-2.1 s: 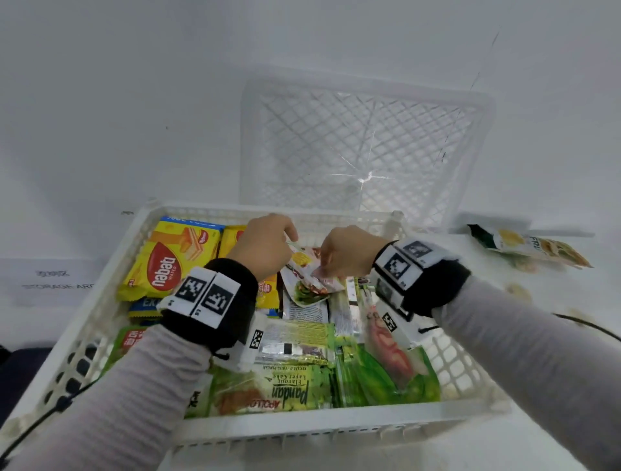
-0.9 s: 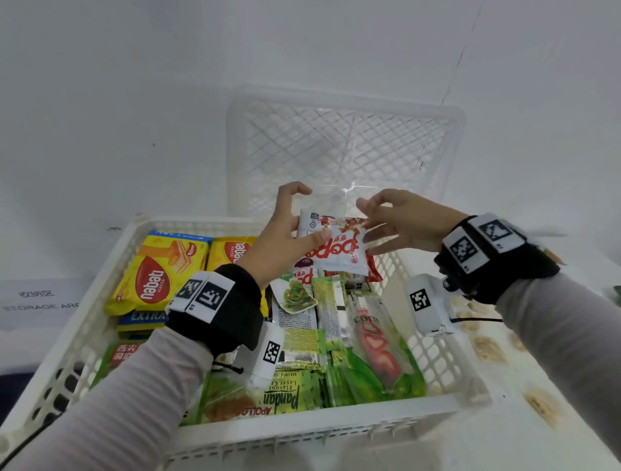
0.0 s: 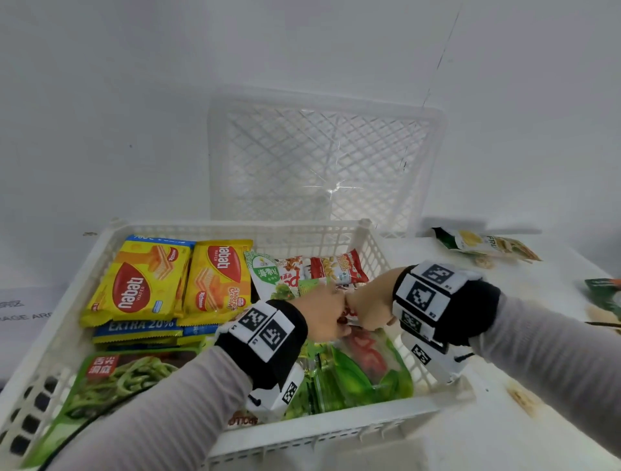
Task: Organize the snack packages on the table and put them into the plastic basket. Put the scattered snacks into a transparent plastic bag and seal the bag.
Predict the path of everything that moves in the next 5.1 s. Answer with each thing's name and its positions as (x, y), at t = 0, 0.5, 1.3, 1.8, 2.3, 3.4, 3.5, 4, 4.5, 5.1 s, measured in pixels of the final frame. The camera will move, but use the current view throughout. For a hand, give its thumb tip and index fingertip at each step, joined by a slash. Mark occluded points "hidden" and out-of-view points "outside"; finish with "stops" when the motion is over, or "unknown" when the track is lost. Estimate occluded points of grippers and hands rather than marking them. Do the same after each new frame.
green and white seaweed packet: (270, 276) (270, 276) (275, 281) (280, 253) (285, 262) (283, 300) (282, 300) (282, 305) (275, 297) (275, 297)
left hand: (349, 326)/(341, 304) (343, 317)/(333, 314) (256, 255)/(247, 246) (285, 251)/(283, 246) (293, 267)/(292, 259) (286, 321)/(266, 282) (284, 321)/(266, 279) (290, 293)/(279, 274) (361, 242)/(351, 207) (592, 291)/(566, 261)
right hand: (356, 320)/(350, 311) (347, 322)/(347, 322) (270, 275)/(283, 278) (287, 246)/(281, 243) (287, 242)/(298, 253) (285, 320)/(276, 295) (284, 320)/(276, 298) (300, 279)/(283, 275) (370, 253)/(357, 236) (585, 319)/(566, 305)

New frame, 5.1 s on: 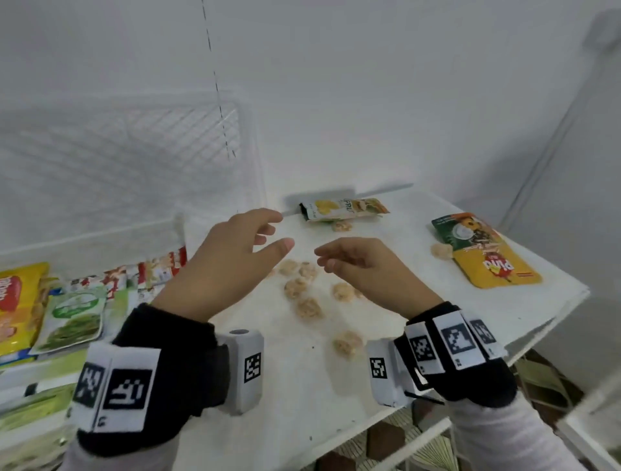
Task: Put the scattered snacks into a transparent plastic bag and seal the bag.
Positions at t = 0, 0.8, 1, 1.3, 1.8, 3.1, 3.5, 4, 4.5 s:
jackfruit chips pouch: (344, 209) (344, 209) (344, 209) (344, 209) (348, 206) (332, 203) (324, 196) (271, 224) (244, 248)
left hand: (295, 236)/(290, 213) (344, 237)/(339, 227) (329, 230)/(323, 223) (313, 217)/(304, 217) (315, 216)/(319, 214) (326, 212)/(329, 191) (315, 205)/(325, 179) (263, 242)/(269, 211) (247, 286)/(249, 269)
right hand: (330, 261)/(315, 253) (381, 252)/(370, 247) (387, 238)/(378, 231) (391, 211)/(390, 207) (384, 211)/(378, 207) (351, 198)/(339, 200) (326, 198)/(318, 197) (280, 241)/(272, 238) (282, 243)/(278, 245)

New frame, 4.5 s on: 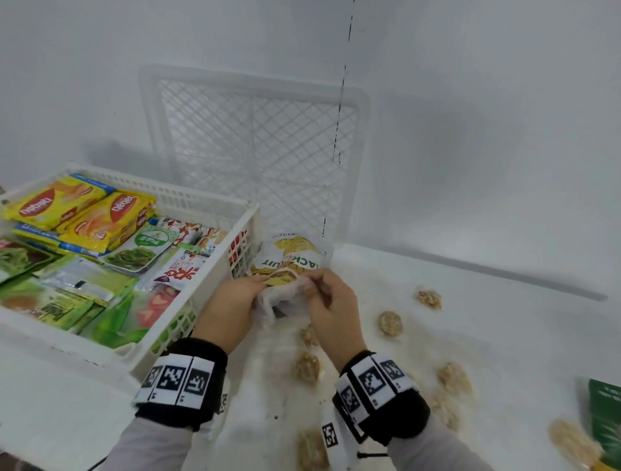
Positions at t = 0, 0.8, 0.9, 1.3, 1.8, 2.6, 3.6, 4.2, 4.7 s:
jackfruit chips pouch: (286, 262) (281, 275) stops
transparent zip bag: (281, 301) (326, 306) (332, 316) (316, 334) (321, 342) (291, 353) (251, 315) (265, 320) (256, 337)
small wrapped nut snack: (311, 450) (311, 450) (311, 450) (311, 450) (311, 450) (311, 450) (252, 385) hidden hidden
left hand: (257, 302)/(273, 287) (292, 311)/(301, 304) (294, 329)/(298, 328) (294, 353)/(296, 356) (333, 376)/(319, 380) (266, 359)/(281, 340) (211, 332)/(232, 300) (243, 354)/(272, 314) (233, 360)/(271, 335)
right hand: (306, 283)/(298, 283) (362, 292)/(353, 290) (375, 301)/(365, 299) (374, 329)/(364, 308) (319, 359)/(317, 361) (303, 340)/(302, 338) (245, 387)/(231, 369) (265, 353)/(263, 354) (250, 386)/(241, 365)

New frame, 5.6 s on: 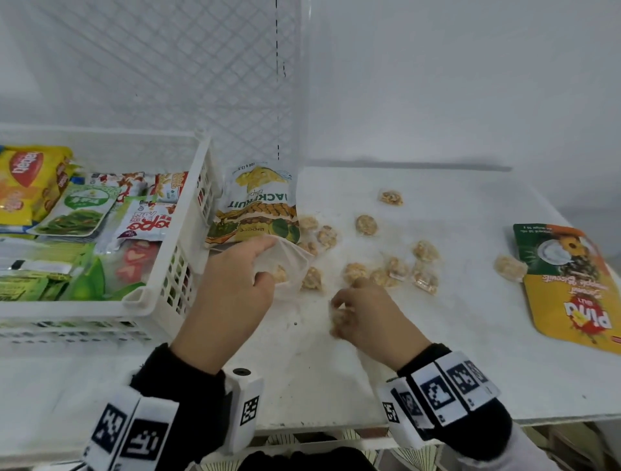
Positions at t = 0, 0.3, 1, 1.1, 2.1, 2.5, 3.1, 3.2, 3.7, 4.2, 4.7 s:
transparent zip bag: (283, 267) (295, 272) (279, 264) (276, 263) (267, 246) (279, 259) (280, 251) (284, 251) (279, 246) (282, 240) (286, 243)
small wrapped nut snack: (340, 317) (311, 242) hidden hidden hidden hidden hidden hidden hidden hidden hidden
small wrapped nut snack: (355, 273) (355, 273) (355, 273) (349, 270) (279, 234) hidden hidden hidden hidden hidden hidden
small wrapped nut snack: (308, 223) (308, 223) (308, 223) (308, 223) (308, 223) (308, 223) (309, 224) (309, 217) (308, 175) hidden hidden
left hand: (261, 270)/(276, 232) (280, 278)/(308, 247) (271, 277)/(298, 251) (268, 273)/(291, 242) (263, 253)/(290, 231) (268, 264)/(290, 250) (263, 247)/(273, 211) (266, 249)/(276, 212) (260, 244)/(266, 205) (273, 253)/(293, 213) (280, 245)/(288, 206)
right hand: (333, 316)/(327, 296) (305, 253)/(300, 222) (295, 289)/(272, 286) (304, 259)/(274, 253) (287, 236)/(279, 234) (304, 255)/(287, 257) (315, 229)/(307, 224) (309, 229)/(308, 231) (305, 171)/(300, 173) (296, 242)/(286, 240) (338, 211)/(313, 206)

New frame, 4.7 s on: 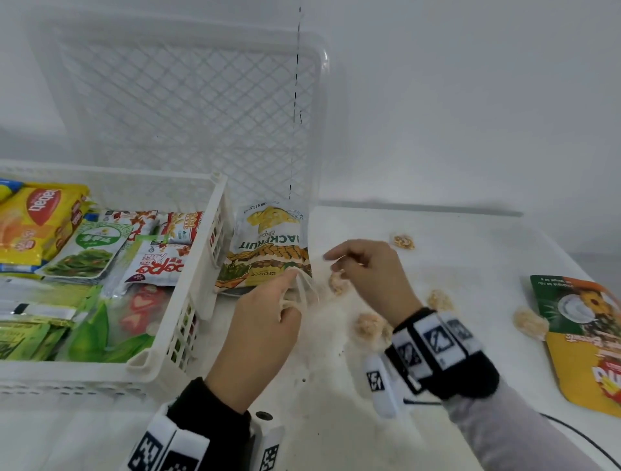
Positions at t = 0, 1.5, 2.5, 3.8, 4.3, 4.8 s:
transparent zip bag: (299, 296) (312, 290) (333, 316) (311, 364) (307, 360) (304, 366)
left hand: (292, 299)/(302, 258) (293, 315)/(317, 264) (345, 355)/(346, 277) (282, 312)/(286, 313) (280, 307)/(285, 310) (300, 317)/(302, 312)
right hand: (352, 262)/(327, 256) (309, 309)/(302, 314) (324, 299)/(351, 313) (342, 318)/(338, 323) (331, 316)/(330, 323) (319, 316)/(315, 317)

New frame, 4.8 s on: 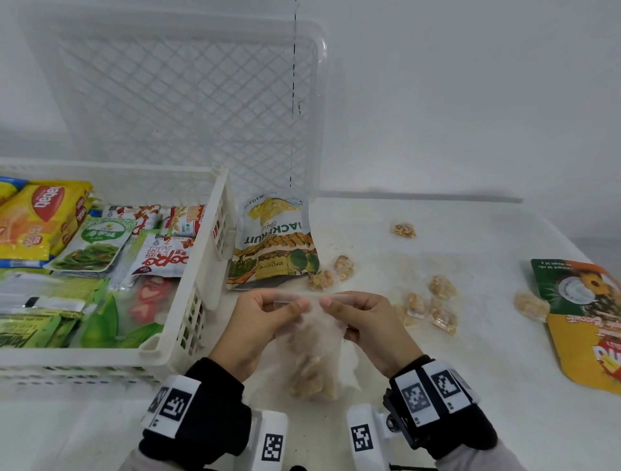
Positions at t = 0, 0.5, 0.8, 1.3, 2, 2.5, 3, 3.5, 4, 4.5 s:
jackfruit chips pouch: (273, 241) (273, 241) (273, 241) (273, 241) (285, 229) (308, 232) (301, 218) (291, 225) (282, 247) (283, 254)
transparent zip bag: (310, 348) (311, 350) (304, 349) (297, 364) stops
transparent zip bag: hidden hidden hidden hidden hidden hidden hidden hidden (333, 253) (347, 282)
left hand: (305, 303)/(307, 298) (301, 304)/(309, 304) (279, 294)/(292, 308) (272, 297)/(263, 292) (255, 263)/(240, 237) (271, 250)/(284, 229) (279, 255)/(290, 224) (264, 257)/(281, 217) (257, 284)/(272, 275) (332, 259)/(321, 253)
right hand: (324, 301)/(319, 303) (316, 307)/(318, 310) (320, 297)/(312, 317) (310, 299)/(326, 302) (327, 222)/(326, 226) (330, 201)/(322, 239) (290, 242)/(283, 244) (273, 251)/(264, 229) (349, 266)/(358, 263) (363, 287)/(363, 269)

